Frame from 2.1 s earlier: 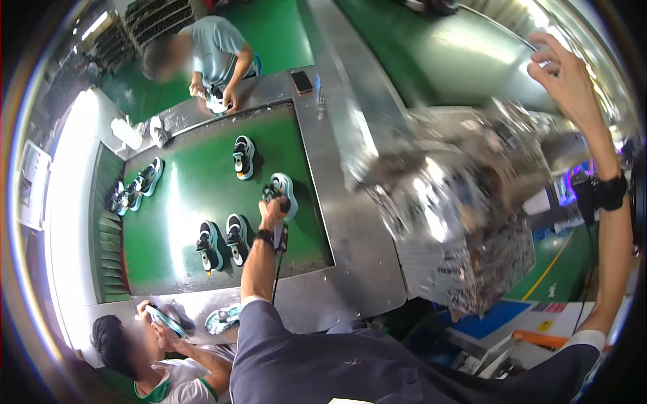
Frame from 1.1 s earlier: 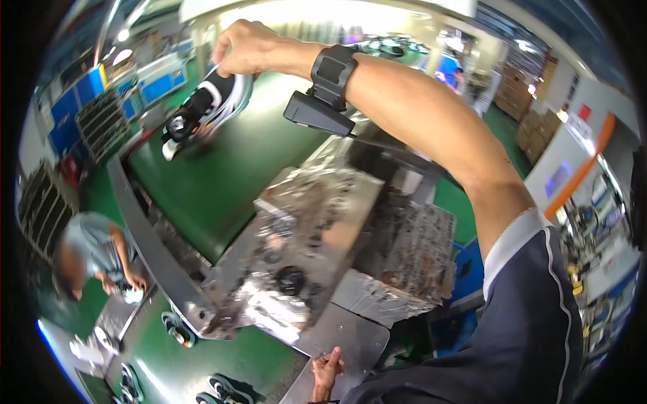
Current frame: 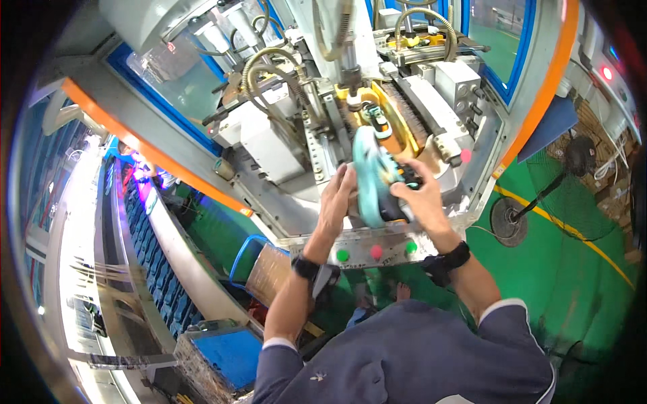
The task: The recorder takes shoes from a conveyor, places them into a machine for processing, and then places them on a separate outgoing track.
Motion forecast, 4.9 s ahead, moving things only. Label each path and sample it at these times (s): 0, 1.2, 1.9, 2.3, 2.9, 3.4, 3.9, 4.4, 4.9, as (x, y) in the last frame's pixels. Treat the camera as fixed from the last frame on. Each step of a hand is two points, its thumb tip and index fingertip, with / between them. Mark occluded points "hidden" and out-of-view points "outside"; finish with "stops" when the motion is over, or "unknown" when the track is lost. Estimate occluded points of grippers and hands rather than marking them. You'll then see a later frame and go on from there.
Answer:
black and mint sneaker: (377, 119) (271, 289) (343, 353) (346, 394) outside outside stops
black and mint sneaker: (380, 180) (354, 118) (353, 124) hidden hidden hidden hidden hidden hidden
black and mint sneaker: hidden hidden hidden hidden hidden hidden outside (400, 209) (503, 91)
black and mint sneaker: hidden hidden hidden hidden hidden hidden hidden (461, 88) (405, 91)
left hand: (351, 171)/(351, 169) (262, 296)/(259, 288) (334, 376)/(332, 372) outside outside outside outside/(219, 392) (375, 214)/(356, 196) (421, 104)/(399, 105)
right hand: (394, 189)/(401, 161) (351, 120)/(360, 103) (339, 239)/(333, 236) (165, 345)/(159, 346) unknown

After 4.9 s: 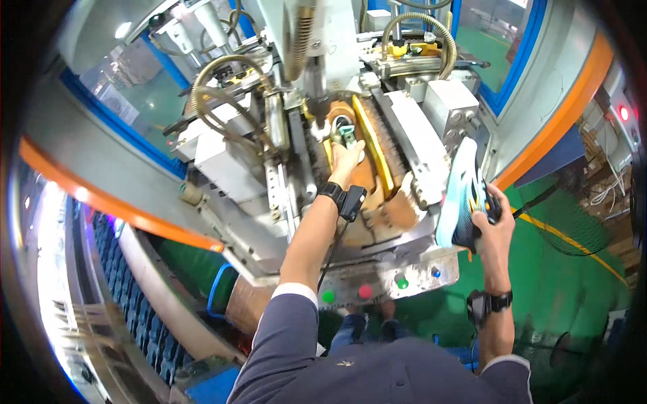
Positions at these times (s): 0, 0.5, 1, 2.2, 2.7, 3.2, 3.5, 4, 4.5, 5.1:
black and mint sneaker: (468, 197) (357, 114) (312, 146) hidden hidden hidden hidden hidden hidden hidden
black and mint sneaker: (345, 133) (332, 170) (240, 348) outside outside stops
black and mint sneaker: hidden hidden hidden hidden outside (180, 403) (212, 403) outside outside outside
left hand: (369, 145)/(344, 143) (336, 187)/(340, 184) (263, 371)/(257, 361) outside outside unknown
right hand: (480, 214)/(489, 190) (393, 117)/(402, 107) (337, 136)/(342, 128) unknown

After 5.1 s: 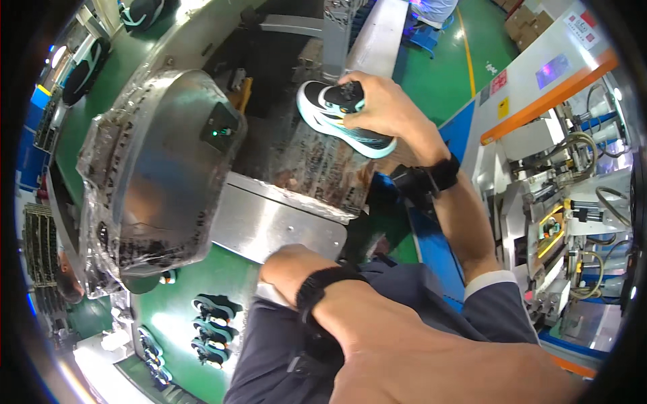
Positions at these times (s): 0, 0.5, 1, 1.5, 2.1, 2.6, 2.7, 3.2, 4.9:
black and mint sneaker: (344, 118) (341, 121) (339, 118) (336, 123) (341, 121) (331, 120) (334, 119) (328, 118) (320, 119)
right hand: (352, 120)/(350, 84) (341, 126)/(342, 92) (347, 124)/(349, 89) (345, 127)/(347, 92) (339, 128)/(339, 91) (339, 127)/(338, 89) (343, 123)/(343, 90) (338, 125)/(344, 101) (334, 124)/(337, 101)

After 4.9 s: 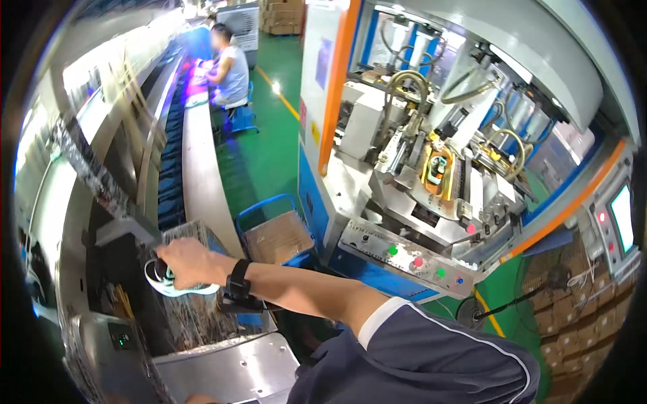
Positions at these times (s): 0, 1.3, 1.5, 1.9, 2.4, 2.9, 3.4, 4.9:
black and mint sneaker: (176, 277) (440, 233) (486, 236) (507, 236) (459, 185) (430, 170) (432, 171) hidden
black and mint sneaker: (437, 169) (437, 169) (437, 169) (440, 167) (437, 177) (322, 237) (351, 274) (291, 383)
left hand: outside/(382, 355) (555, 210)/(555, 191) (526, 162)/(528, 157) (448, 174)/(436, 168) (434, 175)/(432, 177) (329, 244)/(322, 243) (358, 283)/(345, 281) (303, 387)/(297, 385)
right hand: (182, 277)/(172, 258) (467, 236)/(471, 217) (497, 231)/(498, 219) (517, 227)/(522, 221) (469, 168)/(474, 171) (429, 171)/(436, 167) (372, 250)/(368, 241) (431, 119)/(428, 112)

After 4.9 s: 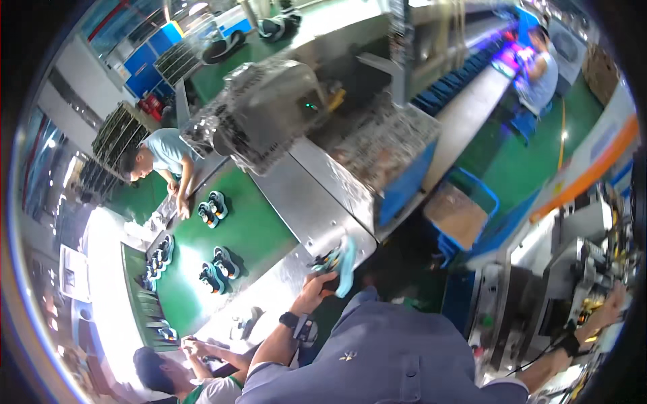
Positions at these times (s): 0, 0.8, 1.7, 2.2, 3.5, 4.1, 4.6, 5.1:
black and mint sneaker: (336, 264) (243, 259) hidden hidden hidden (233, 270) stops
black and mint sneaker: (223, 47) (243, 44) (518, 242) (553, 391) (573, 340) (573, 340) hidden hidden
black and mint sneaker: hidden hidden (567, 345) (567, 345) (488, 281) (390, 308) (258, 248) (219, 214)
left hand: (335, 275)/(334, 270) (253, 261)/(246, 267) (481, 201)/(508, 226) (565, 361)/(563, 351) (447, 298)/(457, 288) (375, 309)/(373, 305) (269, 248)/(269, 248) (234, 214)/(226, 218)
right hand: (616, 273)/(620, 266) (297, 18)/(272, 26) (550, 195)/(540, 191) (542, 394)/(546, 395) (545, 329)/(548, 325) (501, 305)/(503, 302) (357, 29)/(339, 18) unknown

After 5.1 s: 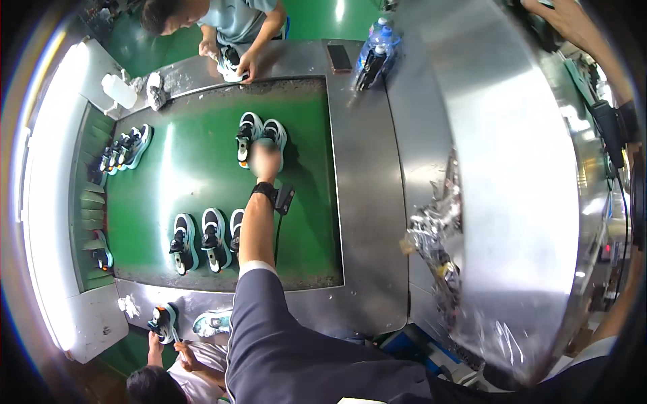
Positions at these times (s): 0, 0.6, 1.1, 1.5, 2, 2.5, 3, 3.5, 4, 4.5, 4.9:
black and mint sneaker: hidden hidden hidden outside outside outside outside outside (307, 350) (249, 171) (246, 162)
black and mint sneaker: (272, 143) (221, 164) stops
left hand: (286, 143)/(270, 138) (350, 261)/(345, 264) outside outside outside outside outside outside (296, 325)/(294, 317) (250, 169)/(241, 164) (315, 303)/(311, 303)

